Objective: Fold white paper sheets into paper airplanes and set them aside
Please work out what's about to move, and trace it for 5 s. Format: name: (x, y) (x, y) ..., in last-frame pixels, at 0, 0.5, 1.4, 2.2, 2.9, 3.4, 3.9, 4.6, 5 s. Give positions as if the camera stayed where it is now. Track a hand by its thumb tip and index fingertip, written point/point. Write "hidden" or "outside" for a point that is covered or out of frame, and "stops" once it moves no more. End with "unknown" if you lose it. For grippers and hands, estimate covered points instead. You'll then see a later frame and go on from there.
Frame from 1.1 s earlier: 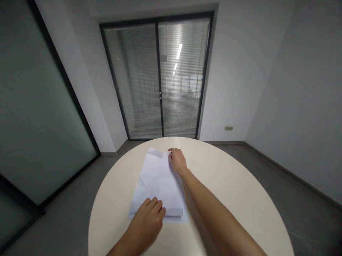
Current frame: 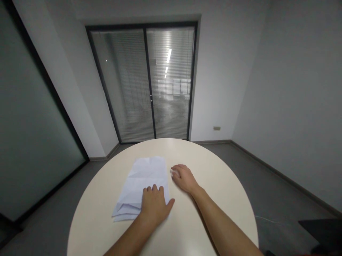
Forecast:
stack of white paper sheets: (144, 186) (150, 186) (156, 166) (127, 183) (116, 169) stops
left hand: (173, 198)/(162, 192) (138, 184)/(133, 178) unknown
right hand: (175, 173)/(171, 169) (172, 188)/(163, 176) (173, 167)/(169, 168) (170, 172)/(169, 163) (171, 176)/(168, 171) (170, 176)/(169, 170) (167, 175)/(168, 165) stops

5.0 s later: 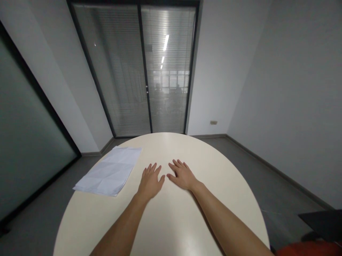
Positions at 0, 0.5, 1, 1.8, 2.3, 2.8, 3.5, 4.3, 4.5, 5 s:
white paper sheet: hidden hidden (109, 170) (111, 168) (154, 169) (170, 185) (176, 190) (165, 180) stops
left hand: (163, 175)/(161, 166) (131, 171)/(128, 162) (129, 171)/(130, 167) (131, 166)/(131, 170) (167, 183)/(169, 185) (171, 190)/(168, 174) (175, 194)/(171, 176) (161, 180)/(161, 170) (160, 180)/(160, 170) (157, 179)/(159, 170)

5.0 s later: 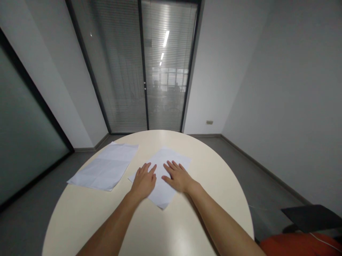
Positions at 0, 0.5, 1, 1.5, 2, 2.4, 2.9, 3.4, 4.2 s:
white paper sheet: (160, 176) (167, 186) (170, 187) (162, 175) (158, 169) stops
left hand: (153, 175)/(156, 166) (159, 184)/(162, 172) (163, 186)/(165, 173) (153, 176)/(155, 166) (152, 174)/(151, 165) (152, 174)/(151, 165) (153, 174)/(151, 165) (152, 174)/(151, 165) (158, 178)/(156, 167)
right hand: (163, 177)/(165, 165) (164, 172)/(162, 164) (177, 163)/(181, 154) (173, 169)/(177, 159) (166, 176)/(165, 166) (161, 178)/(158, 167) (161, 181)/(159, 169) (165, 175)/(163, 166) (171, 171)/(170, 161)

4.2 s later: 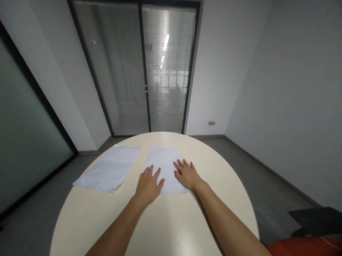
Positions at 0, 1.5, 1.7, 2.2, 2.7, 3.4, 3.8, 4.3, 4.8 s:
white paper sheet: (164, 170) (160, 166) (161, 165) (162, 163) (161, 163) (162, 165) (162, 164) (164, 165) (165, 160)
left hand: (162, 179)/(160, 168) (157, 176)/(156, 167) (159, 176)/(159, 169) (159, 182)/(161, 178) (153, 174)/(154, 178) (151, 172)/(152, 168) (152, 170)/(152, 163) (151, 169)/(148, 158) (148, 164)/(143, 154)
right hand: (175, 171)/(174, 162) (166, 189)/(162, 176) (167, 189)/(164, 176) (170, 177)/(168, 174) (176, 172)/(176, 172) (179, 165)/(182, 171) (180, 163)/(184, 169) (181, 162)/(183, 167) (183, 160)/(183, 161)

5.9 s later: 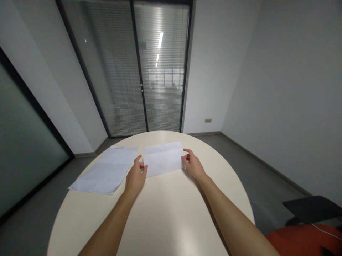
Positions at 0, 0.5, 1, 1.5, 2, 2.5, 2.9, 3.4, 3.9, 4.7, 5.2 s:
white paper sheet: (163, 159) (163, 162) (163, 162) (163, 163) (163, 164) (162, 165) (162, 165) (163, 165) (164, 167) (168, 178) (166, 174)
left hand: (146, 165)/(141, 156) (145, 167)/(142, 158) (145, 168)/(141, 159) (145, 169)/(141, 159) (145, 169)/(143, 160) (151, 173)/(153, 166) (151, 174)/(154, 168) (152, 174)/(154, 169) (153, 174)/(155, 175) (164, 181)/(164, 169) (161, 178)/(160, 167)
right hand: (183, 157)/(182, 151) (183, 158)/(183, 152) (182, 159)/(182, 154) (182, 160)/(182, 155) (183, 160)/(182, 155) (176, 167)/(172, 165) (176, 168)/(172, 167) (176, 169)/(172, 167) (175, 171)/(172, 166) (172, 177)/(167, 169) (173, 172)/(168, 167)

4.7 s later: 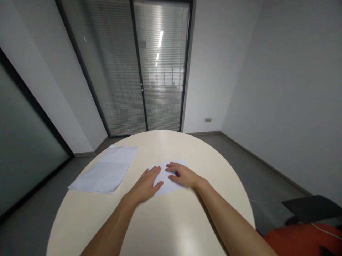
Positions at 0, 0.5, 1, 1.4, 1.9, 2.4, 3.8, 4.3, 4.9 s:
white paper sheet: (166, 178) (164, 175) (161, 171) (158, 168) (163, 172) (168, 178) (162, 170) (162, 167) (162, 167)
left hand: (162, 183)/(162, 170) (159, 179)/(158, 168) (156, 176)/(153, 167) (153, 174)/(150, 166) (157, 177)/(158, 168) (163, 184)/(167, 174) (162, 183)/(163, 174) (160, 180)/(161, 175) (160, 180)/(161, 175)
right hand: (169, 178)/(165, 170) (171, 173)/(166, 168) (171, 173)/(166, 169) (168, 175)/(163, 170) (166, 178)/(162, 172) (168, 174)/(165, 168) (172, 171)/(168, 166) (169, 178)/(165, 173) (169, 179)/(166, 177)

